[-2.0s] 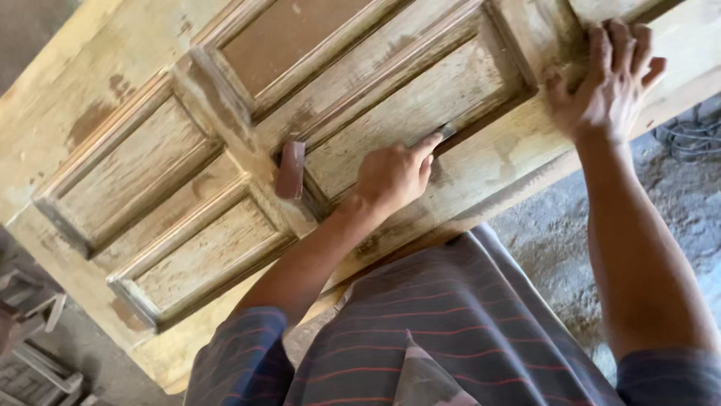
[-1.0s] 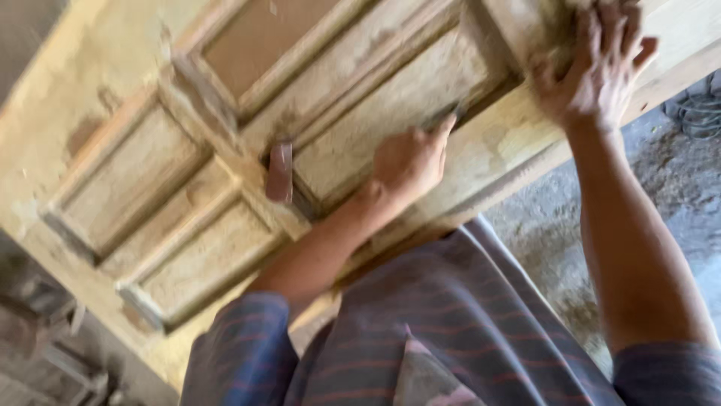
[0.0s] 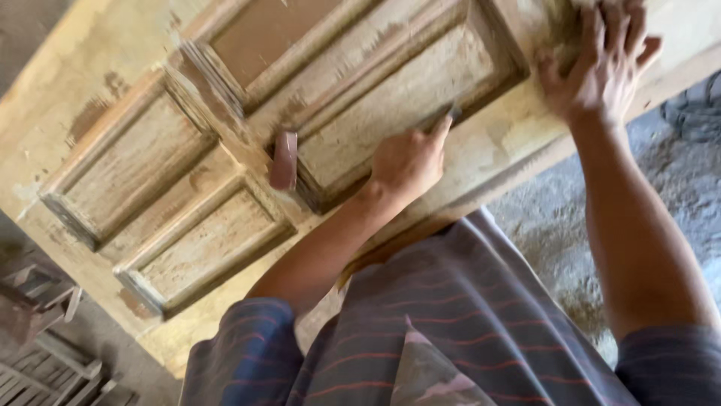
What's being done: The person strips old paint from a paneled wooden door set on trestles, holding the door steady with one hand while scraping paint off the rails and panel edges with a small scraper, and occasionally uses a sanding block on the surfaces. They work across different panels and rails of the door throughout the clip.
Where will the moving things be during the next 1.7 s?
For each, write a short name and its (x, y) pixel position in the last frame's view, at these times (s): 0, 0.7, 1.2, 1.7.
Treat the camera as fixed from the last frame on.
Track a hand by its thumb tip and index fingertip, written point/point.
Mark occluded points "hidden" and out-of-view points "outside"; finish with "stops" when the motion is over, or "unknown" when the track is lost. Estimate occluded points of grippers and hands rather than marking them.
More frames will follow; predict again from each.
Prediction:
small metal scraper with dark handle: (448, 115) (481, 86) (345, 199) (423, 153)
left hand: (438, 141)/(449, 111) (464, 109)/(470, 83) (351, 217)/(335, 189) (427, 184)/(421, 157)
right hand: (547, 61)/(592, 9) (554, 50)/outside (542, 64)/(562, 26) (449, 166)/(437, 145)

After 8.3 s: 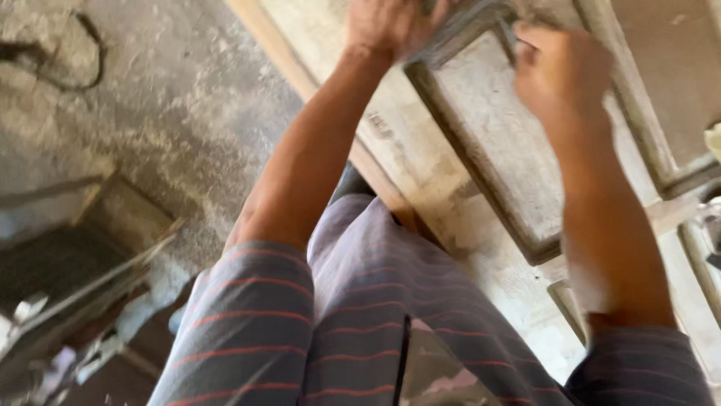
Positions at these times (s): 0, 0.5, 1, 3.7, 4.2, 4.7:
small metal scraper with dark handle: (513, 38) (528, 57) (537, 150) (431, 59) (633, 149) (629, 187)
right hand: (534, 55)/(528, 39) (532, 62)/(524, 48) (525, 142)/(544, 114) (440, 3)/(439, 27) (656, 91)/(637, 104) (666, 185)/(650, 176)

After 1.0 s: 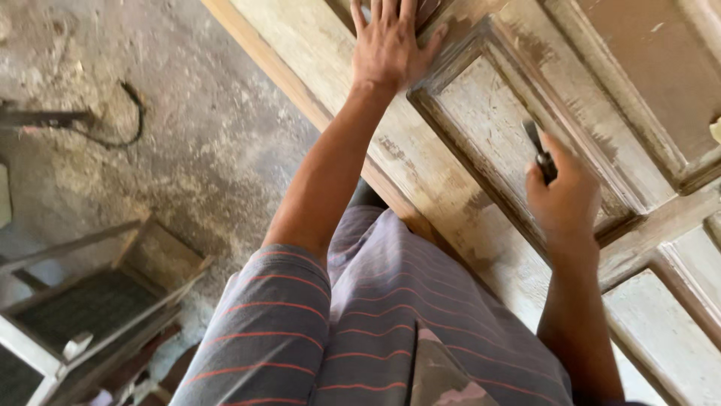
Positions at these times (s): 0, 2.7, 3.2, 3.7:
small metal scraper with dark handle: (543, 158) (431, 86) (637, 148) (644, 186)
reddish-brown sanding block: (424, 11) hidden (364, 30) (345, 24)
right hand: (530, 152)/(544, 124) (433, 38)/(435, 58) (648, 91)/(632, 105) (681, 180)/(664, 174)

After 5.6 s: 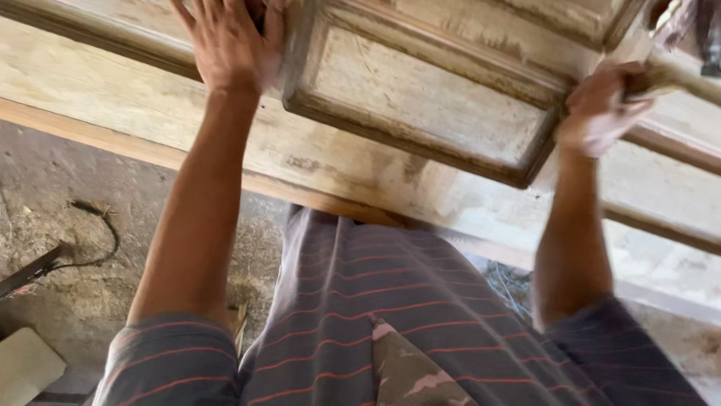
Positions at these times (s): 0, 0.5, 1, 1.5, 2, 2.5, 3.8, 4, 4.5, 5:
small metal scraper with dark handle: (631, 85) (617, 116) (571, 188) (582, 162) (611, 100) (506, 183) (359, 263) (354, 249) (446, 194) (476, 156)
reddish-brown sanding block: (256, 14) (250, 6) (244, 5) (248, 3) outside outside (296, 55) (302, 54) (247, 86) (209, 65)
left hand: outside outside outside outside outside outside (327, 68)/(292, 8) (323, 72)/(298, 23) (264, 91)/(240, 64) (231, 68)/(189, 49)
right hand: (620, 57)/(599, 81) (643, 90)/(623, 90) (577, 145)/(566, 147) (585, 122)/(566, 129) (593, 91)/(576, 94) (492, 162)/(487, 171) (346, 233)/(356, 254) (342, 231)/(354, 237) (438, 190)/(452, 182) (465, 158)/(476, 142)

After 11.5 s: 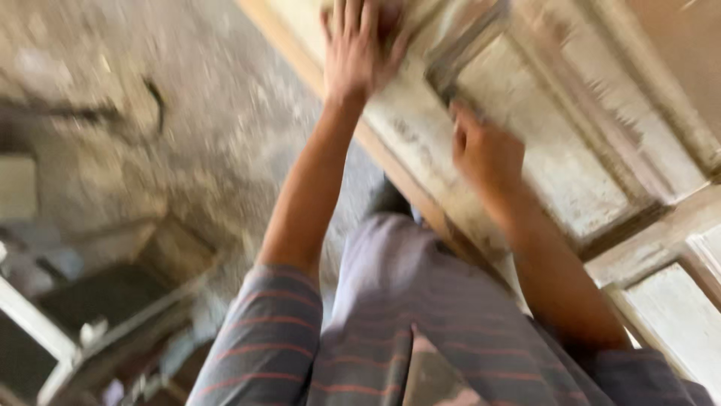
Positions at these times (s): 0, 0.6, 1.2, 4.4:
small metal scraper with dark handle: (456, 105) (583, 262) (527, 240) (550, 69)
reddish-brown sanding block: (388, 18) (372, 24) (441, 51) (435, 31)
left hand: (401, 36)/(372, 5) (388, 35)/(370, 1) (445, 69)/(453, 33) (453, 49)/outside
right hand: (474, 137)/(470, 121) (565, 261)/(597, 251) (530, 263)/(542, 255) (568, 91)/(564, 82)

